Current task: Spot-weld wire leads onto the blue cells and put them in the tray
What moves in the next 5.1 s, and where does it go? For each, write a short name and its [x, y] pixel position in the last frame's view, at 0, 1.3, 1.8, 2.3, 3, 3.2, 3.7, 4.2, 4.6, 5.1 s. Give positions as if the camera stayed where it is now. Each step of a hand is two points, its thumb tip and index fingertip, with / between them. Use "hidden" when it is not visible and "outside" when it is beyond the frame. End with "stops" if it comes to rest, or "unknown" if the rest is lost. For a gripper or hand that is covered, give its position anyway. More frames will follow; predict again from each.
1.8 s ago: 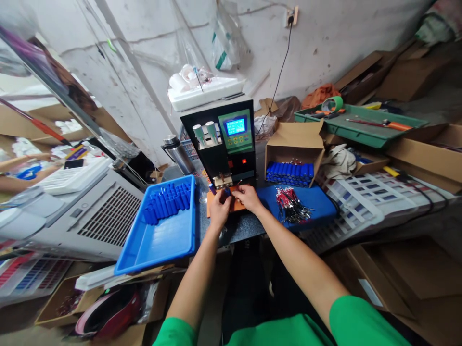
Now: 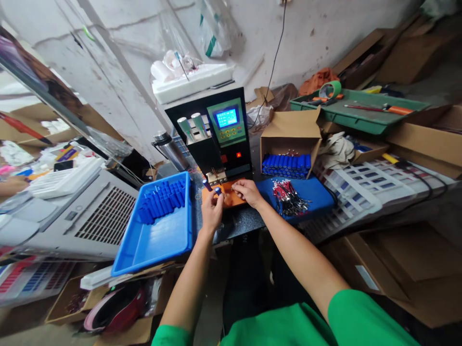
blue cylindrical cell: [218, 191] [221, 189] [221, 190] [221, 190] [221, 190] [221, 191] [225, 189] [254, 188] [296, 163] [296, 155]
left hand: [225, 196]/[224, 190] [225, 192]/[225, 187] [224, 192]/[225, 188] [225, 192]/[225, 187] [225, 193]/[226, 191] [226, 192]/[226, 188] [229, 192]/[228, 187] [249, 188]/[250, 185] [238, 194]/[238, 191] [234, 196]/[235, 193]
right hand: [232, 185]/[237, 190] [226, 183]/[228, 187] [223, 184]/[225, 188] [224, 184]/[225, 188] [224, 185]/[225, 188] [225, 186]/[225, 189] [235, 192]/[234, 194] [251, 187]/[249, 189] [295, 166]/[294, 160] [295, 160]/[294, 155]

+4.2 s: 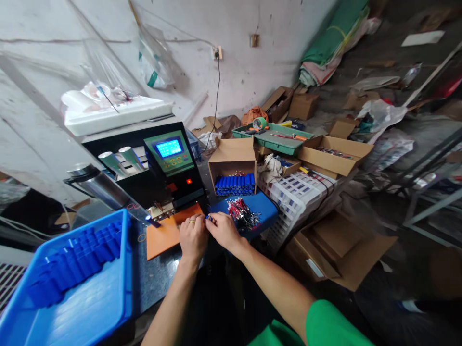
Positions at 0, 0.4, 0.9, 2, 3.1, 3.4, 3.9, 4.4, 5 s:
blue cylindrical cell: [210, 219] [244, 187] [245, 180] hidden hidden hidden hidden hidden hidden
blue cylindrical cell: [153, 222] [153, 222] [153, 222] [153, 222] [153, 222] [153, 222] [152, 230] [172, 231] [171, 229]
thin wire lead: hidden hidden hidden hidden [195, 226] [183, 240] [197, 234] [190, 227] [178, 222]
left hand: [205, 220]/[206, 217] [193, 230]/[194, 226] [190, 232]/[191, 229] [191, 234]/[193, 230] [194, 240]/[196, 239] [184, 248]/[186, 252] [162, 228]/[159, 223] [180, 230]/[181, 226] [179, 230]/[179, 223]
right hand: [206, 218]/[204, 221] [243, 191]/[242, 185] [245, 184]/[243, 179] [227, 202]/[227, 197] [192, 222]/[197, 224] [181, 247]/[185, 246] [192, 239]/[195, 241] [189, 223]/[192, 224] [177, 220]/[177, 223]

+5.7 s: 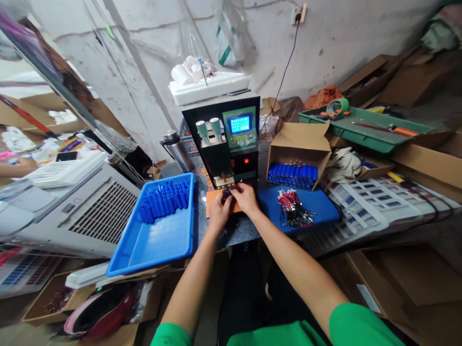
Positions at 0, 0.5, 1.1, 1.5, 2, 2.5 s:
blue cylindrical cell: [226, 193] [227, 193] [231, 195] [230, 195] [231, 195] [232, 202]
thin wire lead: [231, 189] [232, 191] [237, 199] [234, 200] [234, 202] [238, 194]
left hand: [231, 196]/[232, 192] [231, 196]/[231, 190] [224, 205]/[226, 204] [228, 206]/[229, 207] [228, 206]/[229, 203] [233, 206]/[235, 193]
right hand: [230, 187]/[231, 191] [233, 192]/[234, 193] [235, 191]/[240, 198] [233, 196]/[237, 199] [235, 199]/[236, 201] [239, 190]/[241, 195]

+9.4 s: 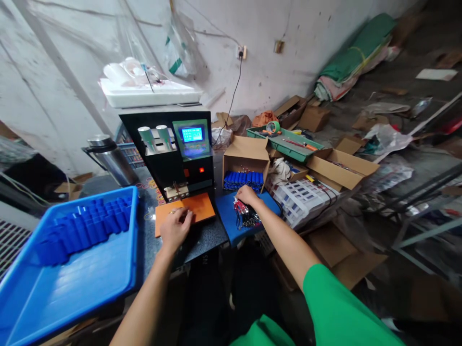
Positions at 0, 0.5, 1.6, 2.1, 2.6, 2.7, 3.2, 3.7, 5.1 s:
blue cylindrical cell: hidden hidden hidden hidden [103, 241] [124, 231] [182, 210] stops
thin wire lead: hidden [245, 176] [188, 221] [198, 226] [202, 222] [202, 220] [200, 209] [189, 204] [187, 205]
left hand: [191, 212]/[190, 210] [191, 211]/[190, 209] [186, 227]/[188, 232] [110, 249]/[99, 232] [118, 237]/[110, 233] [138, 227]/[133, 221] [189, 212]/[188, 210] [188, 212]/[188, 207] [189, 211]/[188, 206]
right hand: [239, 197]/[236, 198] [243, 175]/[243, 177] [185, 226]/[189, 227] [194, 228]/[199, 230] [200, 223]/[202, 226] [201, 220]/[203, 223] [200, 208]/[201, 210] [187, 203]/[188, 206] [187, 206]/[187, 208]

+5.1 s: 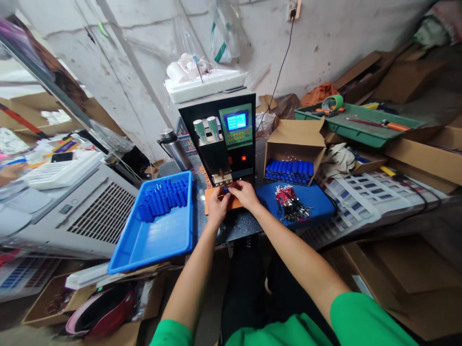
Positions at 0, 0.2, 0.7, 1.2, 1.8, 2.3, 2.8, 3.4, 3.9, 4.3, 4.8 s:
thin wire lead: [229, 186] [229, 189] [234, 194] [230, 197] [236, 193] [238, 189] [237, 188] [230, 186] [229, 186] [230, 187] hidden
left hand: [231, 192]/[230, 187] [231, 192]/[230, 188] [223, 204]/[224, 204] [227, 200]/[228, 201] [231, 202]/[234, 194] [232, 196]/[232, 194] [232, 193]/[232, 193] [231, 193]/[231, 189] [231, 193]/[231, 187] unknown
right hand: [229, 187]/[229, 189] [230, 190]/[233, 194] [232, 188]/[237, 195] [229, 196]/[232, 196] [236, 189]/[238, 193] [238, 186]/[241, 190] [237, 185]/[240, 190] [231, 184]/[233, 188] [229, 184]/[230, 188] [228, 185]/[229, 188] [228, 189]/[229, 192]

